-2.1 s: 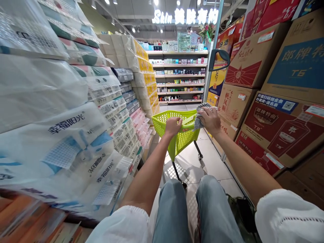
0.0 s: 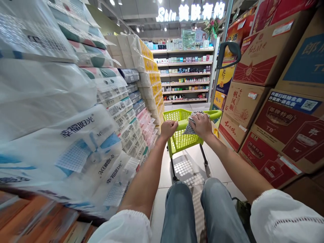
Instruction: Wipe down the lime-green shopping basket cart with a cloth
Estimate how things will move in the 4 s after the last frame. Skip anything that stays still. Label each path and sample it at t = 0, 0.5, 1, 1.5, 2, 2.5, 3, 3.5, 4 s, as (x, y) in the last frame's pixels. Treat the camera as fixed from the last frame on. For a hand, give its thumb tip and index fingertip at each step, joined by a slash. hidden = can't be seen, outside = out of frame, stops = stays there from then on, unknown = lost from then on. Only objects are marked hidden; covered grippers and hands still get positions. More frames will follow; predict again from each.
striped cloth: (193, 124) (195, 117) (202, 117) (191, 120) (184, 120) (194, 121) (199, 122) (195, 123) (209, 121)
left hand: (177, 122)/(174, 130) (181, 117)/(179, 123) (185, 117)/(181, 125) (181, 117)/(178, 124) (179, 120)/(177, 125) (179, 118)/(176, 125) (178, 118)/(174, 126) (193, 114)/(191, 118) (193, 116)/(190, 120)
right hand: (190, 123)/(191, 118) (195, 117)/(192, 108) (200, 114)/(199, 111) (190, 118)/(189, 114) (181, 122)/(181, 115) (190, 120)/(192, 115) (196, 121)/(196, 116) (194, 123)/(194, 117) (208, 119)/(209, 115)

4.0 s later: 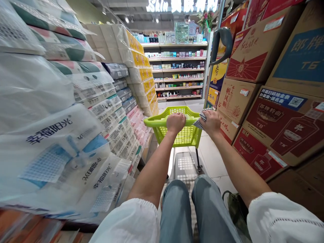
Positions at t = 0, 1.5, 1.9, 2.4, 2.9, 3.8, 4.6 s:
lime-green shopping cart: (180, 128) (175, 128) (173, 128) (175, 127) (174, 128) (183, 129) (191, 127)
striped cloth: (201, 120) (199, 121) (192, 124) (192, 122) (188, 124) (185, 125) (189, 129)
left hand: (184, 115)/(182, 119) (178, 115)/(177, 119) (181, 114)/(181, 115) (185, 117)/(182, 124) (182, 118)/(181, 125) (177, 118)/(176, 125) (181, 118)/(179, 124)
right hand: (200, 118)/(201, 113) (199, 117)/(198, 114) (188, 122)/(190, 117) (189, 118)/(188, 116) (186, 121)/(185, 118) (185, 124)/(184, 119) (189, 131)/(186, 127)

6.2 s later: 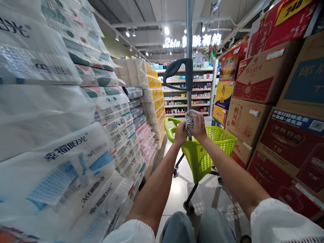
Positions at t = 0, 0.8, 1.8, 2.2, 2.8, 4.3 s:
striped cloth: (190, 122) (184, 121) (186, 146) (188, 156) (186, 150) (189, 151)
right hand: (189, 122)/(189, 115) (184, 123)/(184, 115) (186, 149)/(184, 143) (188, 160)/(185, 154) (185, 155)/(182, 150) (188, 156)/(184, 152)

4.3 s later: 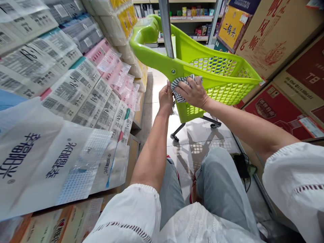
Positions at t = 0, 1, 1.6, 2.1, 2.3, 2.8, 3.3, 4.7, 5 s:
lime-green shopping cart: (200, 74) (194, 75) (196, 76) (195, 78) (195, 78) (195, 76) (194, 75) (199, 75) (199, 73)
striped cloth: (182, 88) (184, 88) (178, 100) (172, 88) (174, 97) (171, 85) (173, 94) (185, 70) (198, 75)
left hand: (171, 81)/(176, 85) (168, 81)/(174, 83) (163, 80)/(169, 83) (163, 80)/(168, 81) (163, 79)/(168, 81) (167, 89)/(171, 91) (165, 89)/(169, 90) (181, 58)/(177, 62) (187, 60)/(182, 65)
right hand: (182, 95)/(174, 89) (183, 93)/(174, 90) (176, 104)/(170, 100) (172, 93)/(165, 86) (175, 103)/(168, 99) (172, 91)/(166, 84) (172, 97)/(165, 93) (187, 68)/(187, 59) (199, 68)/(202, 64)

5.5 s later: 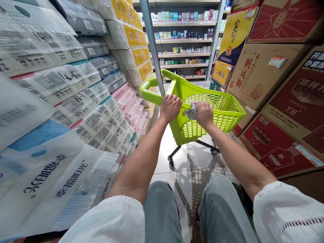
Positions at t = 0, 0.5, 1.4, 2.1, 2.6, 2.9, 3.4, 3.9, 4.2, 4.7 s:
lime-green shopping cart: (196, 109) (196, 110) (193, 110) (190, 110) (189, 111) (189, 110) stops
striped cloth: (192, 111) (185, 108) (182, 113) (177, 123) (178, 123) (178, 118) (187, 121) (187, 120) (185, 125) (185, 129)
left hand: (185, 102)/(181, 105) (184, 103)/(182, 106) (178, 105)/(178, 106) (174, 105)/(174, 104) (173, 105)/(173, 104) (172, 106)/(173, 104) (175, 122)/(174, 119) (180, 128)/(180, 128) stops
right hand: (194, 111)/(195, 103) (185, 107)/(187, 101) (182, 117)/(179, 112) (177, 124)/(174, 120) (177, 124)/(174, 120) (177, 121)/(174, 117) (187, 124)/(186, 117) (186, 124)/(185, 117) (184, 127)/(181, 122) (186, 129)/(183, 126)

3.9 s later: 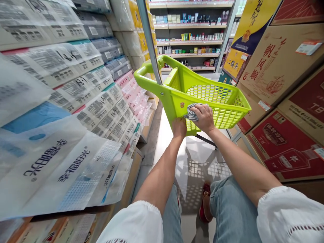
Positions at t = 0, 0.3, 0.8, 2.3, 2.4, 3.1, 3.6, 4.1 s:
striped cloth: (193, 112) (190, 118) (190, 122) (187, 129) (188, 123) (190, 127) (196, 110) (196, 129)
left hand: (185, 121)/(185, 121) (184, 122)/(185, 123) (184, 121)/(185, 122) (183, 120)/(183, 123) (183, 120)/(183, 123) (184, 119)/(182, 122) (191, 119)/(192, 119) (192, 117)/(192, 118)
right hand: (192, 117)/(191, 109) (190, 120)/(186, 114) (191, 122)/(188, 119) (189, 129)/(186, 126) (190, 123)/(187, 119) (193, 127)/(189, 123) (197, 114)/(196, 108) (198, 129)/(194, 126)

